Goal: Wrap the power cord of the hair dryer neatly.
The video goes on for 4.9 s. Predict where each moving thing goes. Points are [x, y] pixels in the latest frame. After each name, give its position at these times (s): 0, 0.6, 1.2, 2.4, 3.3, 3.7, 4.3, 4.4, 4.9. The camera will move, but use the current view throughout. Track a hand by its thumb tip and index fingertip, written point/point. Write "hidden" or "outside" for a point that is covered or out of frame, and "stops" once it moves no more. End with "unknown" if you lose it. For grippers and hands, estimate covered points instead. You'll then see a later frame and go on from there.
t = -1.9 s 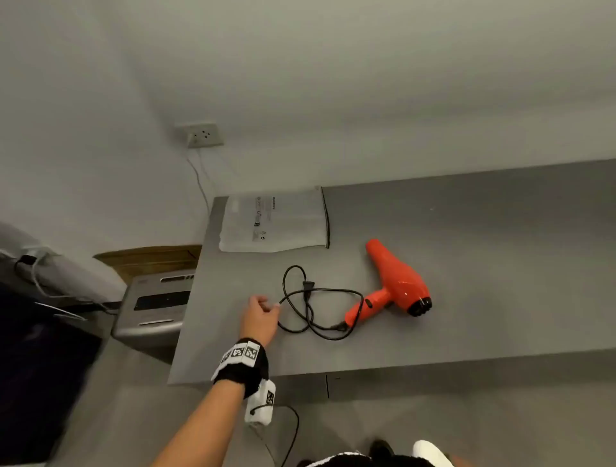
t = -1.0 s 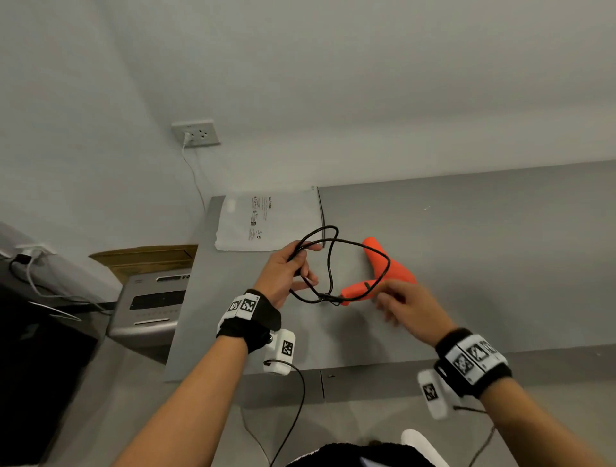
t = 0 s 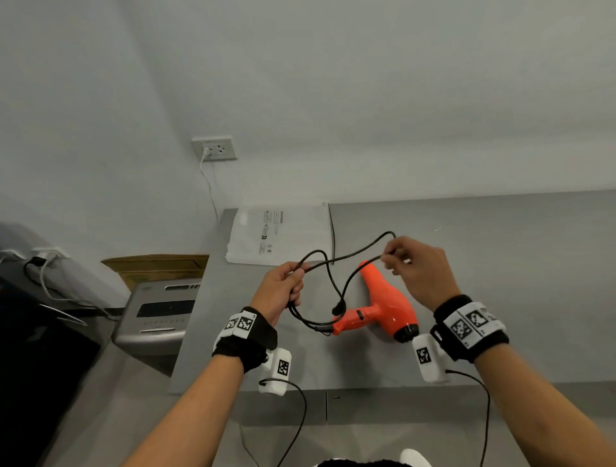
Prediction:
orange hair dryer: [387, 305] [397, 303] [406, 301] [374, 319] [356, 317] [363, 325] [365, 323] [365, 323] [359, 323]
black power cord: [332, 279] [338, 276] [349, 261] [356, 222] [357, 251] [335, 247] [356, 255] [360, 255] [337, 251]
left hand: [300, 272]/[311, 270] [312, 269]/[325, 270] [299, 250]/[312, 252] [333, 231]/[346, 245] [351, 232]/[347, 262] [340, 235]/[351, 243] [353, 229]/[355, 264] [357, 235]/[346, 266] [337, 236]/[343, 248]
right hand: [384, 259]/[385, 258] [418, 239]/[430, 230] [415, 238]/[414, 242] [376, 205]/[379, 223] [355, 242]/[356, 245] [344, 269]/[346, 272] [354, 254]/[350, 246] [357, 243]/[360, 245] [355, 281]/[361, 284]

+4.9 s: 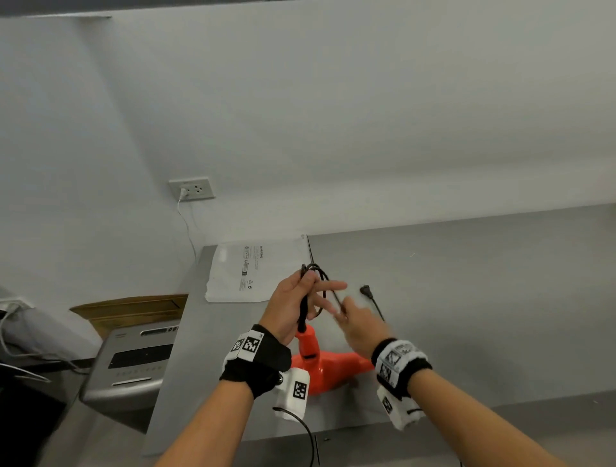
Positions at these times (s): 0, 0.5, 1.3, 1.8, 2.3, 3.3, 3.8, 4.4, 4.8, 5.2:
orange hair dryer: [326, 369] [325, 365] [318, 366] [326, 366] [316, 371] [320, 367] [318, 367] [306, 342] [311, 353] [313, 353]
black power cord: [315, 286] [334, 298] [316, 297] [327, 286] [314, 299] [322, 298] [325, 297] [303, 287] [313, 286] [319, 281]
left hand: [313, 272]/[320, 284] [327, 272]/[334, 297] [298, 278]/[306, 292] [310, 275]/[316, 291] [299, 278]/[305, 293] [308, 275]/[314, 290] [306, 272]/[313, 286] [286, 262]/[293, 273] [296, 263]/[307, 277] [309, 266]/[317, 279]
right hand: [335, 314]/[341, 317] [334, 290]/[323, 269] [373, 343]/[379, 351] [330, 284]/[333, 281] [341, 319]/[345, 321] [324, 304]/[332, 302] [319, 321]/[316, 321] [346, 393]/[356, 402] [326, 309]/[322, 324] [320, 294]/[313, 305]

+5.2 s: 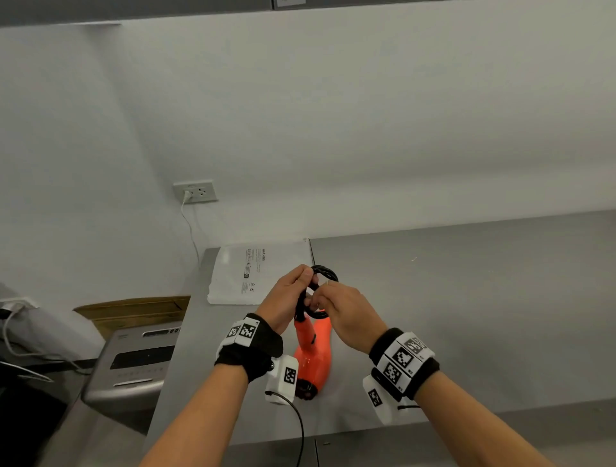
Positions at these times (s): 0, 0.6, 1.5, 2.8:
black power cord: [321, 284] [319, 295] [326, 288] [329, 303]
left hand: [310, 269]/[318, 282] [308, 272]/[320, 280] [320, 286]/[312, 288] [302, 275]/[295, 267]
right hand: [321, 297]/[314, 309] [328, 285]/[327, 292] [334, 273]/[328, 280] [343, 295]/[339, 292]

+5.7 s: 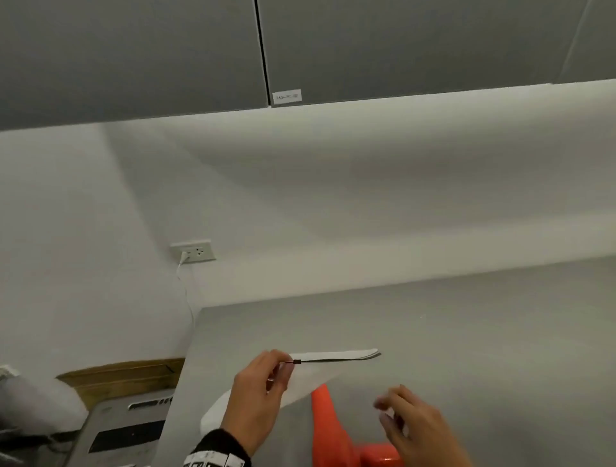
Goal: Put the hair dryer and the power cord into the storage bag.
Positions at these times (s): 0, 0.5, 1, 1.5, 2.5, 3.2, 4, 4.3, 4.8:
orange hair dryer: [332, 440] [332, 440] [332, 440] [332, 440] [332, 440] [370, 371] [324, 413] [321, 391] [322, 413]
black power cord: hidden hidden hidden hidden [423, 421] outside outside outside [339, 439]
translucent zip storage bag: hidden [287, 407] [288, 385] [296, 367] [276, 412] [252, 388] [271, 413] [323, 408] [328, 428]

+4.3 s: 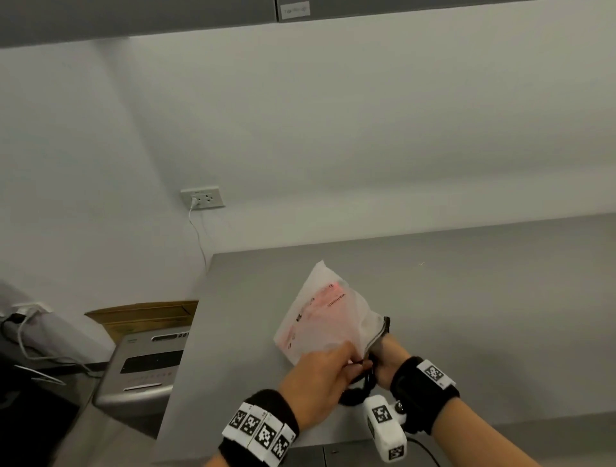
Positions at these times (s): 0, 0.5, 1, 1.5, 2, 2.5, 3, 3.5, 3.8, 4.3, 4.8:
orange hair dryer: [324, 313] [323, 325] [338, 339] [372, 358] [370, 337] [381, 352] [378, 349] [340, 407] [333, 406] [341, 397] [340, 392]
black power cord: [358, 387] [339, 347] [361, 307] [327, 294] [345, 338] [373, 380] [368, 363] [343, 325] [327, 325] [335, 317] [333, 317]
translucent zip storage bag: [325, 320] [329, 337] [349, 326] [360, 336] [389, 335] [393, 342] [399, 335] [354, 356] [342, 355] [347, 347] [340, 352]
left hand: [360, 364]/[357, 364] [304, 294]/[308, 287] [329, 287]/[330, 278] [298, 298]/[285, 265] [287, 315]/[295, 311] [343, 358]/[350, 353] [355, 366]/[353, 350] [296, 289]/[289, 295] [281, 290]/[278, 293] [281, 288]/[282, 284] [287, 292]/[291, 295]
right hand: [347, 318]/[345, 332] [342, 312]/[334, 316] [370, 330]/[368, 339] [385, 301]/[379, 303] [435, 314]/[441, 314] [431, 298]/[433, 300] [433, 291]/[437, 294] [429, 297]/[426, 300] [410, 285]/[396, 275] [415, 274]/[400, 275] [290, 287]/[296, 290]

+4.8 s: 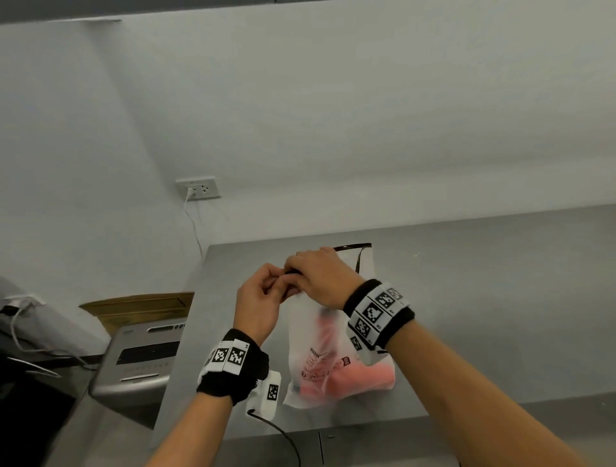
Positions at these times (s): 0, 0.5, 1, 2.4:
orange hair dryer: [337, 374] [328, 371] [310, 365] [306, 332]
black power cord: [329, 305] [326, 305] [319, 303] [367, 339]
translucent zip storage bag: [337, 337] [327, 332] [319, 326] [346, 340]
left hand: [284, 279]/[288, 282] [265, 273]/[268, 274] [261, 269]/[265, 268] [317, 391]/[317, 362]
right hand: [287, 274]/[293, 277] [323, 270]/[331, 274] [387, 275]/[386, 266] [435, 461]/outside

